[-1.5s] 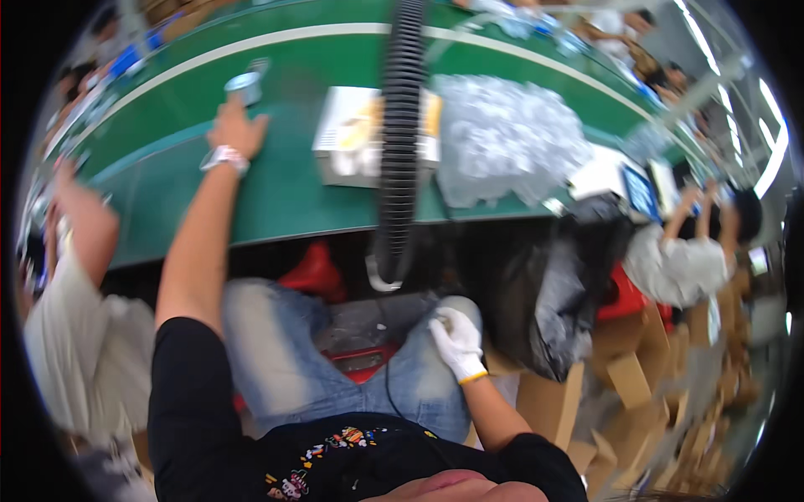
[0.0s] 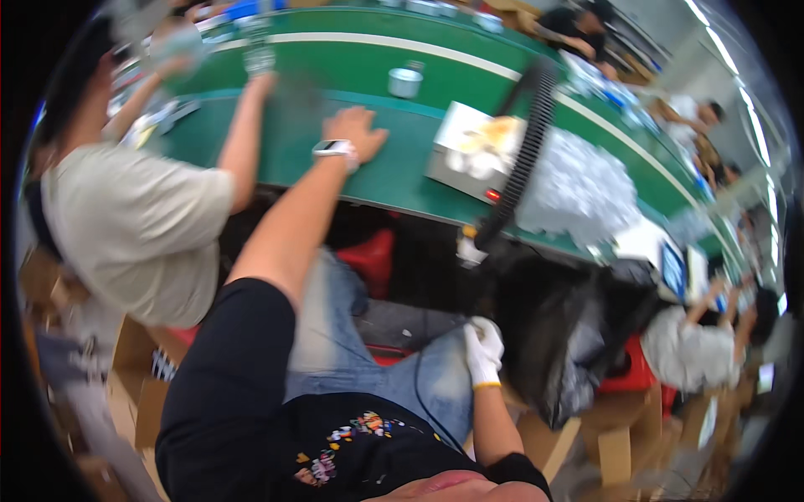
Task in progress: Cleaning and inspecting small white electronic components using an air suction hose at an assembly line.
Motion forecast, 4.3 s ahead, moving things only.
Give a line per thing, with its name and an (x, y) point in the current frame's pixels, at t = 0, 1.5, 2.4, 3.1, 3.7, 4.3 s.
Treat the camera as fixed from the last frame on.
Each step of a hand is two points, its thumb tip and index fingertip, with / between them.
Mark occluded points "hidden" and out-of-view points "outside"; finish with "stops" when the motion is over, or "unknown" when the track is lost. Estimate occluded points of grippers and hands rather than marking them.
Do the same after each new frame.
clear plastic cover: hidden (583, 239) (429, 275) (437, 286) (423, 283) (430, 276)
small clear plastic bag: hidden (580, 239) (429, 272) (610, 307) (584, 320) hidden
left hand: (380, 131)/(367, 112) (419, 305)/(423, 298) (428, 273)/(438, 256) (440, 267)/(450, 278) (417, 272)/(420, 258) (412, 292)/(411, 285)
right hand: (470, 326)/(476, 319) (592, 236)/(595, 234) (417, 292)/(433, 267) (580, 315)/(580, 316) (535, 335)/(552, 328) (425, 277)/(438, 255)

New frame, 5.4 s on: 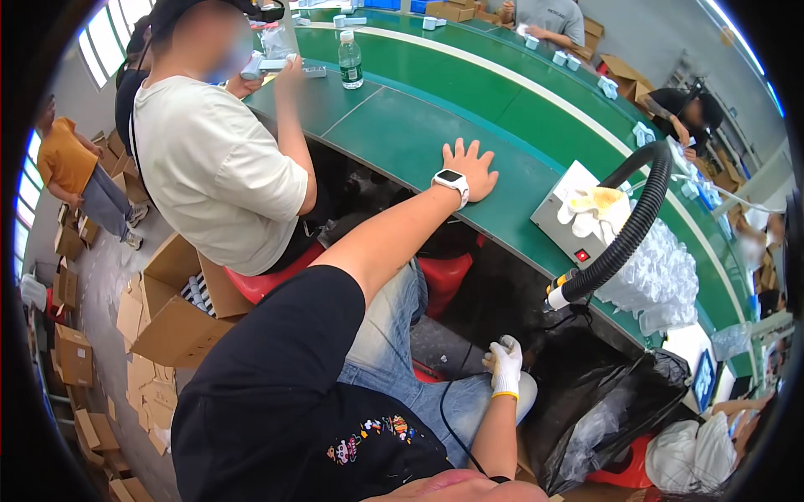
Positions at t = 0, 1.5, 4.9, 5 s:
left hand: (494, 174)/(489, 150) (479, 164)/(476, 141) unknown

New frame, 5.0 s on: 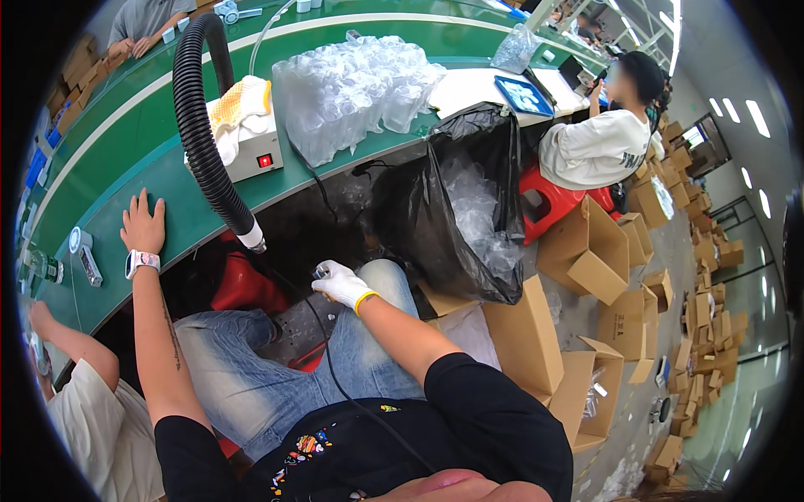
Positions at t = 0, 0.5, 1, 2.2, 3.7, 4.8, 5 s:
clear plastic cover: (322, 272) (321, 272) (323, 272) (322, 272) (326, 281) (322, 314) (325, 308)
left hand: (159, 203)/(142, 191) (158, 202)/(142, 190) (159, 202)/(143, 190) (160, 202)/(144, 190) (151, 199)/(140, 188) (273, 253)/(258, 236) (279, 243)/(257, 232)
right hand: (315, 285)/(318, 272) (315, 284)/(318, 272) (316, 284)/(319, 272) (316, 285)/(319, 272) (321, 282)/(323, 264) (327, 295)/(317, 276) (317, 324)/(320, 288)

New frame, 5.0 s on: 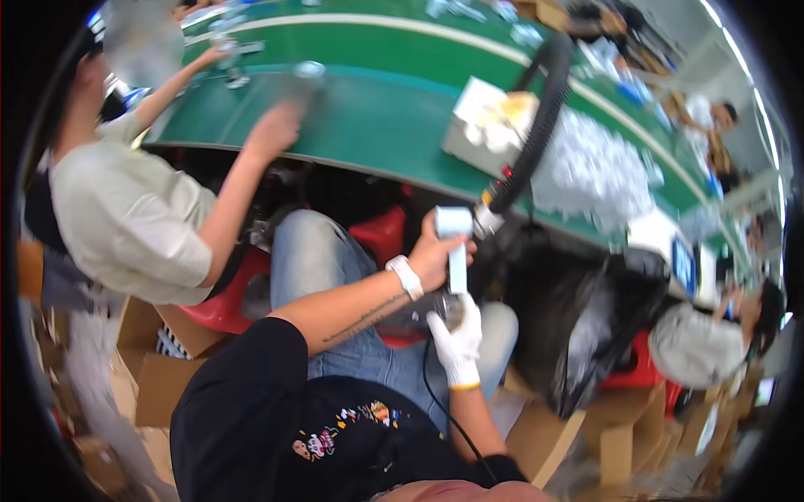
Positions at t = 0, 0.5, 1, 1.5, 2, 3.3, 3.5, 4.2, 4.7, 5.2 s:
light blue handheld fan: (456, 245) (463, 284) (456, 270) (447, 296) (445, 351) (406, 49) (457, 64) stops
clear plastic cover: (451, 310) (453, 310) (443, 301) (435, 310) (438, 349) hidden hidden hidden hidden hidden
clear plastic cover: hidden hidden hidden hidden hidden hidden (626, 222) (462, 247) (439, 251) (453, 269)
small clear plastic bag: hidden hidden hidden hidden hidden hidden (624, 221) (463, 243) (457, 307) (573, 335)
left hand: (465, 236)/(449, 212) (450, 278)/(437, 248) (433, 251)/(432, 237) (416, 299)/(422, 273) (426, 363)/(435, 350) (394, 84)/(388, 59) (403, 141)/(406, 114) (446, 233)/(465, 228) (437, 237)/(451, 240) (441, 250)/(446, 240)
right hand: (434, 316)/(461, 293) (438, 305)/(473, 284) (459, 305)/(443, 288) (429, 322)/(442, 295) (423, 356)/(426, 345) (574, 250)/(588, 244) (618, 220)/(631, 218) (449, 257)/(469, 237) (463, 302)/(467, 293) (562, 332)/(562, 334)

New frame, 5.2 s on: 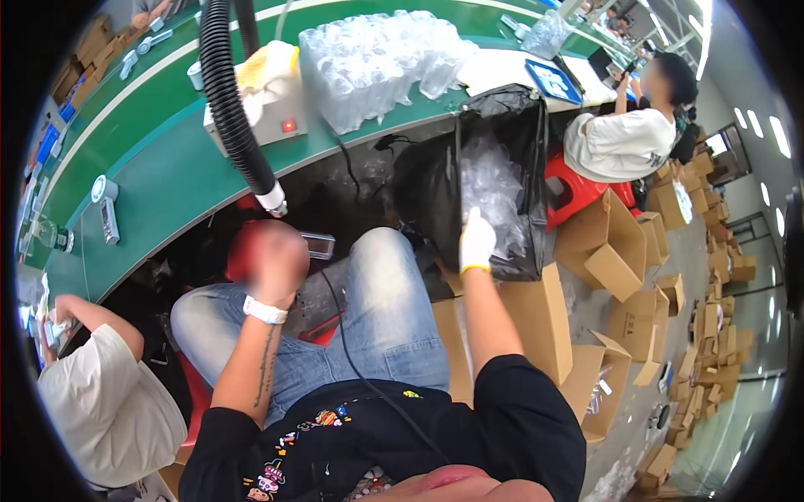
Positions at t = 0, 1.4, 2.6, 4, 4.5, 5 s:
light blue handheld fan: (107, 205) (135, 193) (276, 251) (315, 315) (314, 328) (423, 312)
clear plastic cover: (312, 246) (306, 239) (304, 263) (336, 306) (339, 314) (374, 317)
left hand: (287, 241)/(287, 227) (145, 191)/(141, 183) (268, 239)/(257, 219) (334, 322)/(322, 300) (335, 336)/(323, 307) (357, 347)/(362, 316)
right hand: (465, 214)/(469, 215) (308, 267)/(311, 216) (344, 228)/(332, 213) (336, 315)/(332, 304) (337, 329)/(327, 310) (378, 337)/(356, 316)

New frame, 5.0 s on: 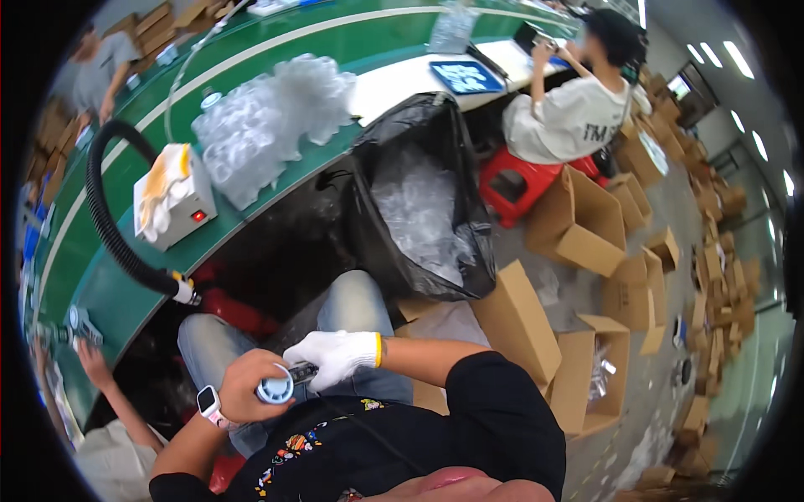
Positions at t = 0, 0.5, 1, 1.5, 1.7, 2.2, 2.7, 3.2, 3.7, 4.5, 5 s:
light blue handheld fan: (284, 384) (282, 358) (175, 270) (100, 197) (105, 192) (110, 189) (102, 180) stops
clear plastic cover: (303, 371) (320, 366) (256, 347) hidden hidden hidden hidden hidden hidden hidden hidden
clear plastic cover: hidden hidden hidden (322, 122) (329, 125) (330, 128) (313, 132) (256, 287) (241, 305) stops
small clear plastic bag: hidden hidden hidden (321, 121) (328, 125) (328, 128) (311, 132) (254, 285) (242, 303) hidden hidden
left hand: (292, 400)/(283, 376) (310, 391)/(309, 367) (212, 350)/(213, 322) (115, 264)/(99, 257) (126, 233)/(109, 226) (122, 210)/(99, 205) (140, 250)/(122, 245) (183, 304)/(176, 291) (235, 306)/(222, 283) (221, 311)/(212, 306) (96, 303)/(83, 313)
right hand: (313, 388)/(293, 371) (324, 379)/(313, 368) (292, 324)/(281, 305) (320, 136)/(334, 110) (321, 135)/(339, 108) (319, 128)/(339, 111) (305, 138)/(314, 114) (253, 298)/(249, 276) (241, 322)/(229, 307) (276, 287)/(271, 284) (236, 323)/(222, 296)

